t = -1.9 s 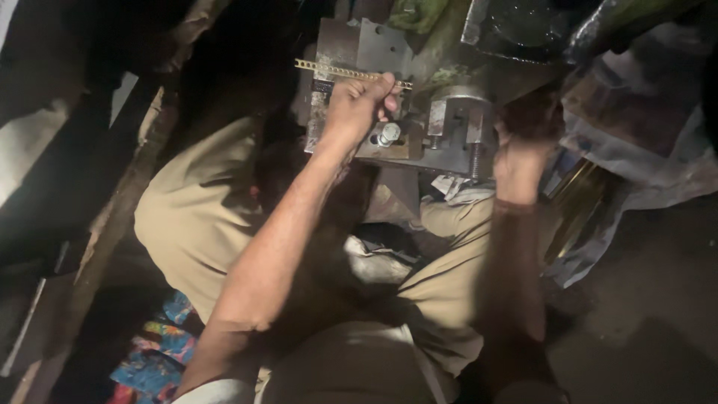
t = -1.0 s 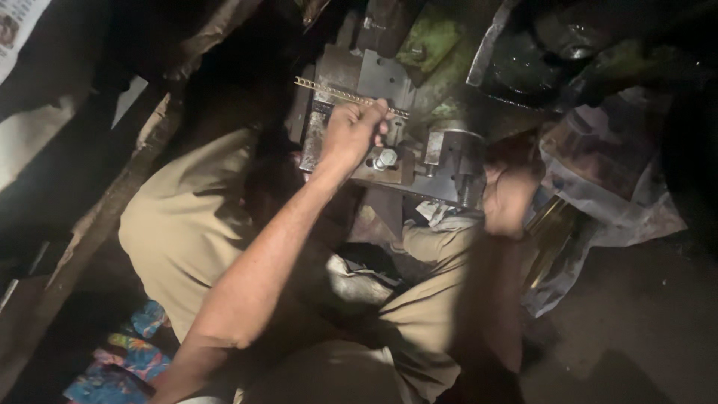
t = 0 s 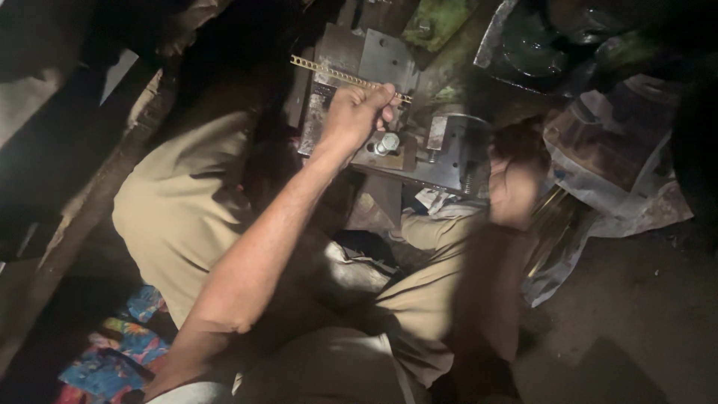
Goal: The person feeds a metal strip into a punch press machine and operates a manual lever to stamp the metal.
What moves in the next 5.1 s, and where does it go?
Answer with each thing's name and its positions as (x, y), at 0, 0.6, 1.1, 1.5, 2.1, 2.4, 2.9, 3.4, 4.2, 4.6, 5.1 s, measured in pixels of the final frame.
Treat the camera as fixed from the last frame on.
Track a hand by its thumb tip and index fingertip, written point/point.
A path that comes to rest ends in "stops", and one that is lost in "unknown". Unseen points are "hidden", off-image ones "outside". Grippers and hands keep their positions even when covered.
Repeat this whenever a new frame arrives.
perforated brass strip: (355, 80) (358, 78) (355, 72) (356, 72) (354, 66) (348, 69) (351, 64) (347, 64) stops
left hand: (391, 87)/(398, 105) (392, 85)/(400, 104) (402, 87)/(406, 105) (402, 83)/(407, 100) (402, 80)/(407, 98) (404, 87)/(406, 106) (410, 84)/(413, 103) (403, 82)/(407, 100) (415, 84)/(417, 102) stops
right hand: (531, 127)/(525, 120) (528, 132)/(526, 115) (527, 126)/(522, 117) (532, 129)/(527, 119) (525, 132)/(510, 126) (520, 123)/(503, 132) (516, 130)/(505, 130) (520, 122)/(508, 130) (519, 123)/(511, 130) (523, 122)/(514, 133) (526, 122)/(517, 132)

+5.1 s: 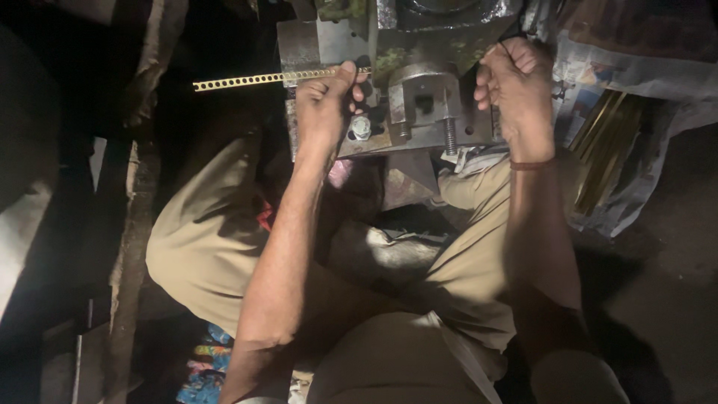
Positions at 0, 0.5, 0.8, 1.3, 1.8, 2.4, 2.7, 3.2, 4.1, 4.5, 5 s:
perforated brass strip: (286, 76) (283, 78) (281, 80) (278, 85) (280, 80) (273, 82) (271, 86) (270, 78) (246, 69) stops
left hand: (351, 65)/(365, 80) (353, 67)/(368, 88) (355, 69)/(370, 84) (349, 69)/(364, 81) (351, 70)/(364, 85) (344, 76)/(357, 100) (342, 74)/(358, 87) (339, 70)/(356, 84) (351, 60)/(363, 82) (348, 60)/(357, 76) (349, 60)/(356, 83)
right hand: (493, 44)/(488, 59) (482, 50)/(481, 67) (483, 50)/(481, 64) (478, 51)/(479, 66) (479, 63)/(483, 68) (469, 75)/(468, 83) (466, 71)/(470, 67) (472, 68)/(473, 76) (456, 56)/(471, 61) (465, 62)/(474, 66) (459, 57)/(469, 64)

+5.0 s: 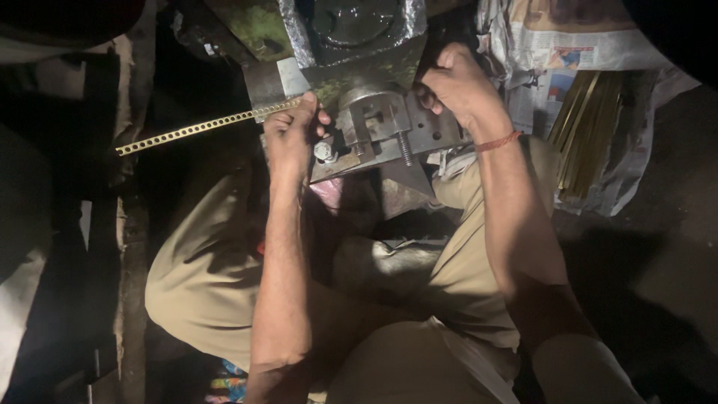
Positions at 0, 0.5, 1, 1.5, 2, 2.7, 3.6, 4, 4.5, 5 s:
perforated brass strip: (219, 122) (214, 127) (209, 128) (212, 125) (225, 118) (221, 121) (224, 121) (191, 132) (195, 149) (198, 151)
plain brass strip: hidden hidden hidden hidden hidden hidden hidden (550, 146) (541, 121) hidden
left hand: (311, 95)/(324, 113) (314, 96)/(330, 115) (312, 95)/(324, 111) (279, 118)/(280, 121) (274, 100)/(260, 111) (273, 99)/(288, 118) (268, 101)/(279, 128) (267, 104)/(281, 120) (267, 121)/(283, 127) (266, 127)/(284, 135)
right hand: (418, 69)/(429, 74) (430, 78)/(432, 71) (417, 76)/(414, 71) (570, 121)/(575, 126) (554, 171)/(561, 172) (542, 185)/(545, 167) (570, 171)/(563, 171) (564, 183)/(552, 170) (526, 145)/(516, 134) (478, 83)/(465, 67)

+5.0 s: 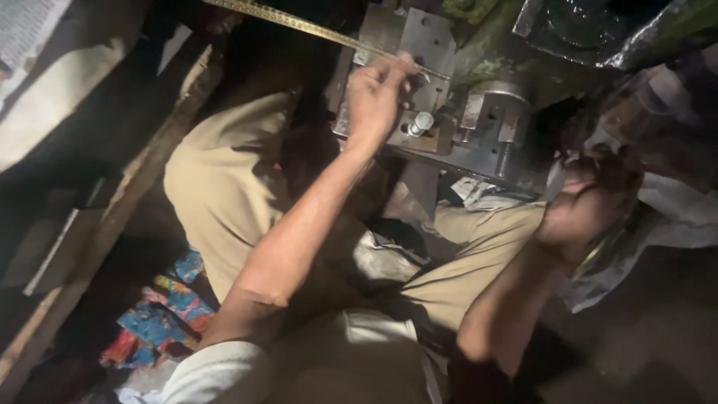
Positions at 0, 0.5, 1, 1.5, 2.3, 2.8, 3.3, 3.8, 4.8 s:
perforated brass strip: (320, 31) (322, 32) (321, 30) (382, 115) hidden hidden hidden hidden hidden
plain brass strip: hidden hidden hidden hidden (569, 218) (615, 206) (612, 197) (610, 195) (607, 187)
left hand: (406, 58)/(412, 76) (400, 54)/(405, 77) (356, 35)/(363, 61) (421, 142)/(427, 138) (407, 237)/(411, 224) (376, 108)/(373, 97) (416, 69)/(410, 62) (417, 63)/(410, 53) (423, 47)/(424, 39)
right hand: (618, 157)/(617, 135) (635, 180)/(631, 156) (630, 164)/(629, 146) (560, 158)/(556, 148) (446, 214)/(447, 209) (620, 199)/(606, 185) (593, 164)/(576, 151) (591, 161)/(577, 151) (589, 153)/(573, 142)

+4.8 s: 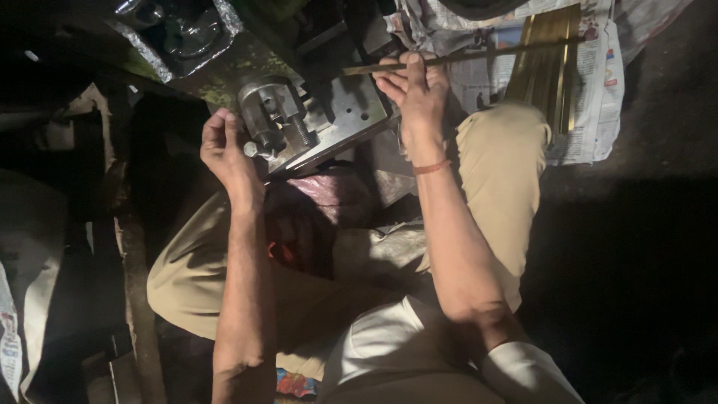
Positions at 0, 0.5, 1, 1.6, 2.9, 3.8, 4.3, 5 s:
plain brass strip: (466, 56) outside outside outside outside outside outside outside
left hand: (230, 115)/(231, 110) (236, 103)/(241, 103) (233, 99)/(231, 94) (224, 95)/(226, 86) (226, 118)/(231, 113) (230, 119)/(235, 113) stops
right hand: (417, 53)/(404, 57) outside/(370, 8) outside outside/(370, 6) (364, 36)/(363, 35) (361, 8)/(343, 17) outside/(358, 6) outside/(333, 11)

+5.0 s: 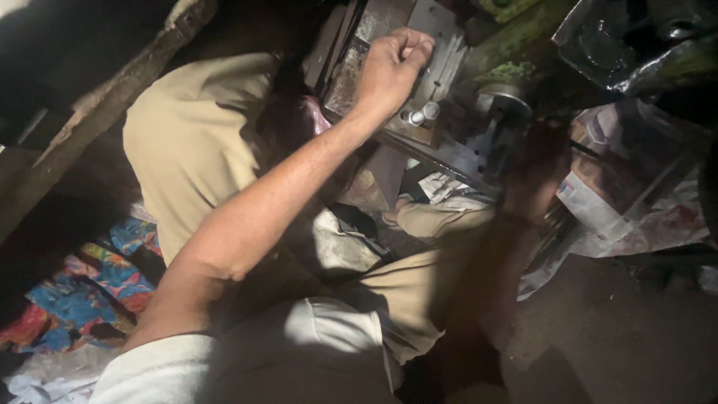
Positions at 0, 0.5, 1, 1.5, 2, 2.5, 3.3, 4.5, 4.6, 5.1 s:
plain brass strip: (578, 147) (586, 145) (590, 144) (595, 138) (592, 141) (595, 144) (584, 143) (574, 162) stops
left hand: (427, 47)/(429, 47) (428, 44)/(430, 45) (429, 44)/(431, 43) (428, 39)/(430, 40) (431, 40)/(433, 40) (434, 39)/(436, 42) (452, 62)/(439, 74) (451, 70)/(442, 77) stops
right hand: (570, 129)/(554, 124) (568, 131)/(558, 118) (573, 126)/(559, 141) (547, 123)/(544, 127) (545, 125)/(549, 120) (551, 124)/(541, 124) (526, 121)/(535, 134) (570, 156)/(556, 139) (570, 155)/(554, 142) (565, 160)/(556, 142)

